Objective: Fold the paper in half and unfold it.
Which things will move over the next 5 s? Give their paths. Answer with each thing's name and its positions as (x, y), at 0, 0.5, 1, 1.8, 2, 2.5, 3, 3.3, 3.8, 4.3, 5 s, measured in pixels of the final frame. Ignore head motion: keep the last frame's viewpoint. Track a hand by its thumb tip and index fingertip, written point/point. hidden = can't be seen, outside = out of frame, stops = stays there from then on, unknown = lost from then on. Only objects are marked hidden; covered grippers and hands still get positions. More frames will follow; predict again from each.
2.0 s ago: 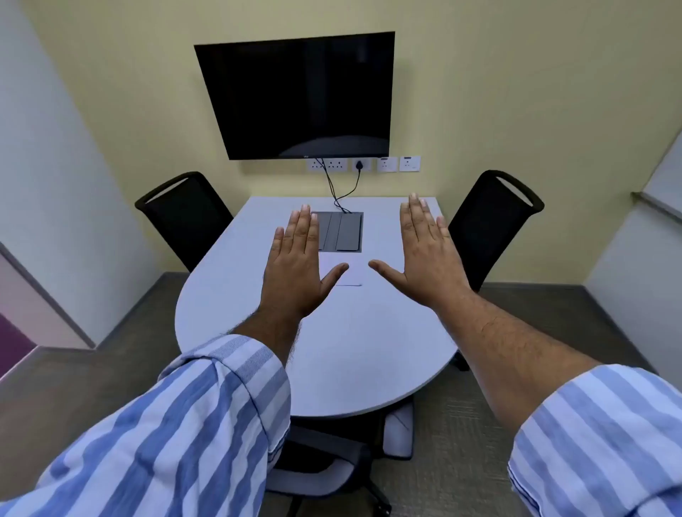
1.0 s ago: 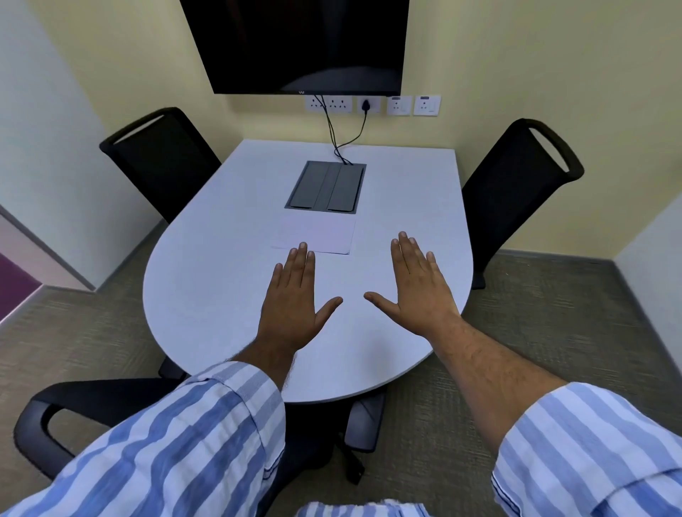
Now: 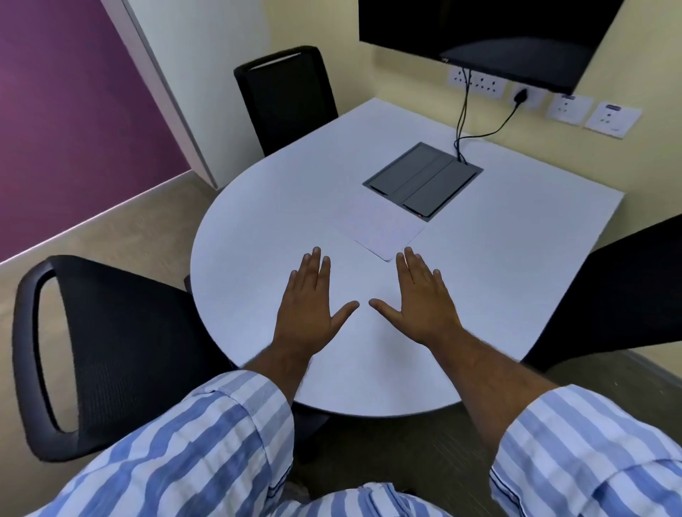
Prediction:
left hand: (354, 298)/(324, 254) (355, 288)/(329, 251) (395, 262)/(375, 240) (396, 246)/(384, 259) (395, 248)/(390, 253) (390, 244)/(389, 245) (396, 241)/(394, 237) (392, 241)/(391, 235) (392, 230)/(384, 226) (383, 231)/(376, 215) (338, 241)/(343, 231)
right hand: (374, 297)/(403, 254) (383, 281)/(413, 258) (413, 240)/(430, 239) (411, 229)/(416, 219) (407, 230)/(413, 218) (405, 238)/(413, 223) (405, 238)/(413, 223) (405, 233)/(413, 223) (417, 216)/(403, 234) (417, 204)/(411, 210) (384, 251)/(385, 249)

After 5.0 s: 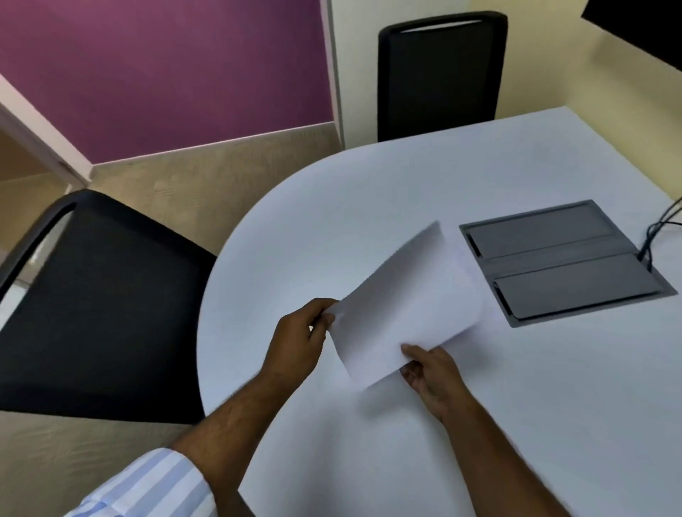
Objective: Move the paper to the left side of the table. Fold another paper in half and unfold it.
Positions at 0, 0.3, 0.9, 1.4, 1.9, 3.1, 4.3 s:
white paper sheet: (405, 307) (361, 321) (306, 302) (290, 315) stops
left hand: (326, 316)/(340, 306) (264, 306)/(263, 291) (238, 325)/(231, 317) (238, 351)/(235, 330) (239, 355)/(239, 329) (249, 353)/(245, 315) (297, 354)/(297, 331)
right hand: (400, 349)/(406, 345) (353, 368)/(360, 360) (298, 335)/(299, 343) (286, 343)/(285, 349) (292, 347)/(289, 355) (310, 345)/(334, 323) (344, 372)/(367, 355)

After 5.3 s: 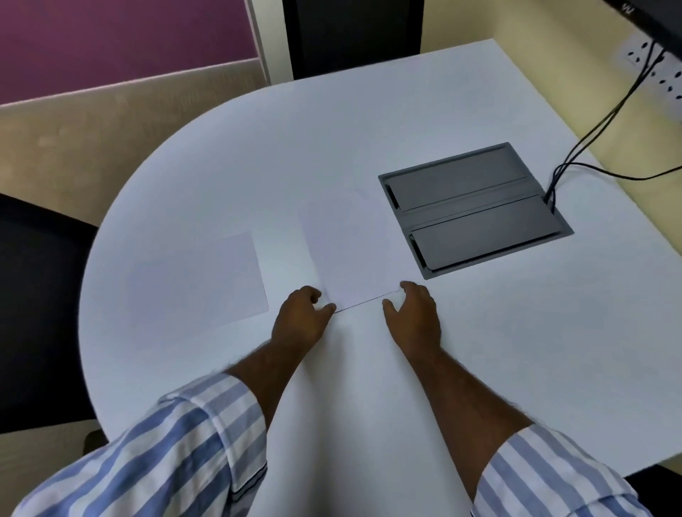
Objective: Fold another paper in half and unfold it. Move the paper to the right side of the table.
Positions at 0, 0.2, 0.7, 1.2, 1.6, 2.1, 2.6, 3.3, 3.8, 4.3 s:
white paper sheet: (357, 245) (357, 245) (356, 242) (356, 243) (361, 235) (368, 245) (400, 306) (517, 385) (525, 383) (507, 378)
left hand: (334, 303)/(318, 295) (336, 301)/(319, 294) (337, 299)/(334, 300) (340, 299)/(327, 285) (339, 285)/(332, 264) (330, 317)/(328, 291) (355, 411)/(353, 387) (475, 495)/(477, 480) (530, 481)/(526, 466) (506, 483)/(488, 451)
right hand: (387, 300)/(402, 284) (392, 289)/(407, 272) (383, 290)/(405, 271) (383, 289)/(407, 267) (421, 264)/(426, 279) (417, 289)/(417, 280) (470, 383)/(468, 372) (601, 441)/(594, 437) (602, 414)/(603, 403) (599, 442)/(594, 418)

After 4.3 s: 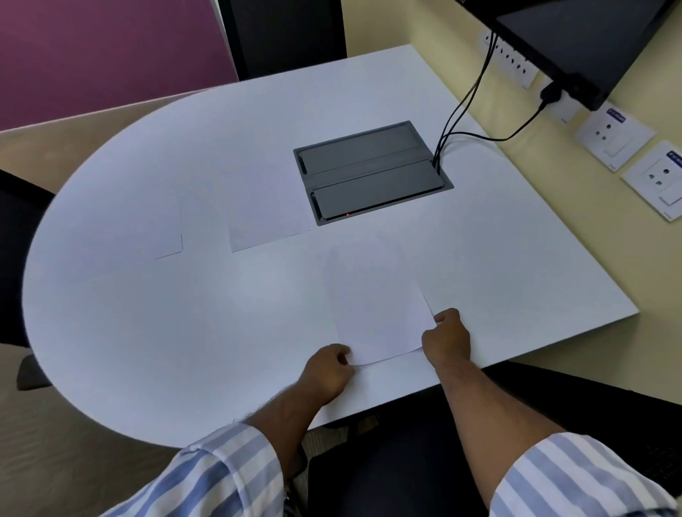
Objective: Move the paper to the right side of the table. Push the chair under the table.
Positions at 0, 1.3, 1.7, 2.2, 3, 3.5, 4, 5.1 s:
left hand: (349, 369)/(346, 352) (353, 362)/(346, 317) (316, 353)/(302, 310) (162, 366)/(147, 324) outside outside outside outside
right hand: (437, 339)/(438, 323) (412, 329)/(421, 300) (366, 318)/(372, 287) (248, 346)/(263, 311) outside outside outside outside

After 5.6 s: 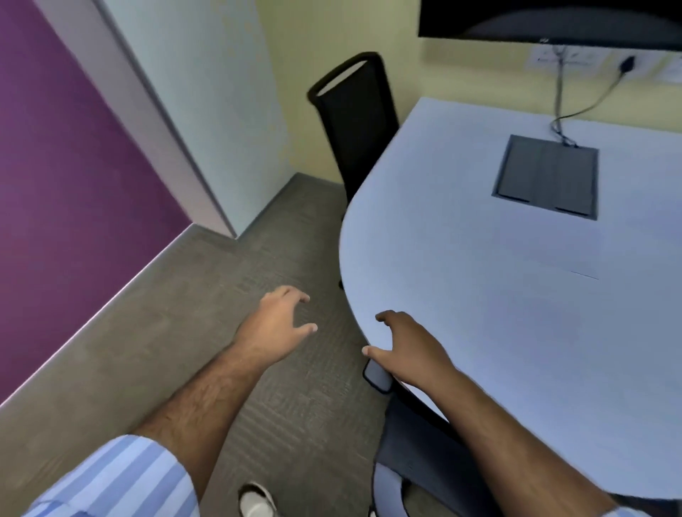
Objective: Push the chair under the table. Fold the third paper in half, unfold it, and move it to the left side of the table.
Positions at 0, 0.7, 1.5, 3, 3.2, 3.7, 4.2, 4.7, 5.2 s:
white paper sheet: (547, 241) (547, 241) (547, 241) (545, 231) (544, 232) (540, 227) (526, 235) (512, 224) (467, 180)
left hand: (315, 323)/(307, 296) (315, 218)/(322, 198) (428, 182)/(427, 179) (495, 219)/(506, 197) (491, 220)/(506, 200) (507, 215)/(503, 206) (498, 218)/(496, 209) (490, 202)/(489, 191) (439, 163)/(438, 151)
right hand: (363, 346)/(377, 312) (353, 255)/(385, 244) (450, 216)/(475, 217) (465, 223)/(491, 231) (463, 224)/(492, 231) (472, 225)/(490, 233) (508, 232)/(474, 231) (496, 223)/(497, 234) (500, 192)/(505, 194)

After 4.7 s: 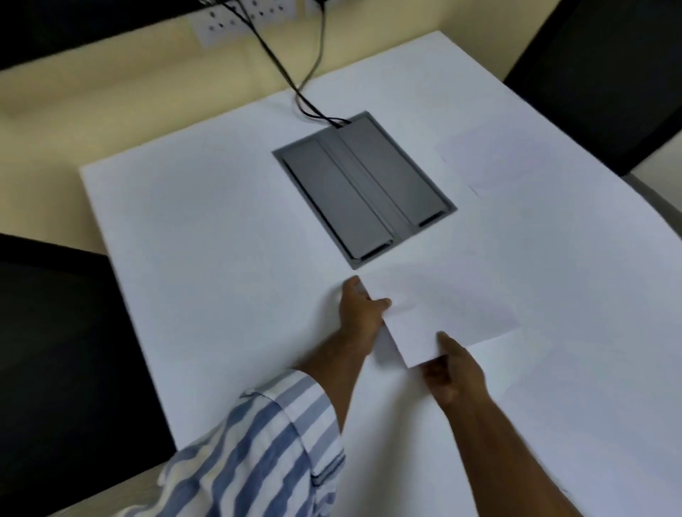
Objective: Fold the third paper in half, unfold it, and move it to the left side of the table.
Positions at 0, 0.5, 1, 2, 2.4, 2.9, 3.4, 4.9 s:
white paper sheet: (437, 311) (369, 329) (279, 338) (248, 302) (244, 283) stops
left hand: (391, 306)/(364, 282) (299, 349)/(266, 317) (173, 385)/(140, 353) (163, 318)/(130, 303) (171, 306)/(144, 285) (184, 312)/(165, 288) (200, 321)/(178, 286) (210, 318)/(185, 286)
right hand: (430, 335)/(431, 334) (436, 328)/(440, 322) (361, 316)/(378, 333) (300, 302)/(304, 300) (298, 286)/(300, 286) (295, 280)/(313, 269) (276, 300)/(293, 268) (282, 314)/(306, 274)

